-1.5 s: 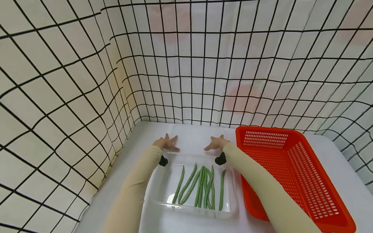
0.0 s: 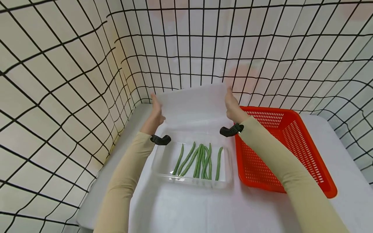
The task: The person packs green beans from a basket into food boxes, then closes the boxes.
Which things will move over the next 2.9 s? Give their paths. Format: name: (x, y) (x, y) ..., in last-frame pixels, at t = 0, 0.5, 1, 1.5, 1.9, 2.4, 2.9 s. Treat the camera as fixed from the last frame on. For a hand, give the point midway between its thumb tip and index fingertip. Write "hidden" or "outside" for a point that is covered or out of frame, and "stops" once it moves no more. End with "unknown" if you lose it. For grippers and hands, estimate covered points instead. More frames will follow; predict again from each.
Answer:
translucent plastic box lid: (193, 106) (195, 106) (188, 133) (185, 157) (191, 155) (191, 153) (193, 152)
left hand: (156, 96) (168, 106) (163, 143) (157, 165) (166, 162) (170, 161) (170, 160)
right hand: (233, 90) (223, 98) (214, 143) (206, 175) (213, 173) (215, 171) (215, 169)

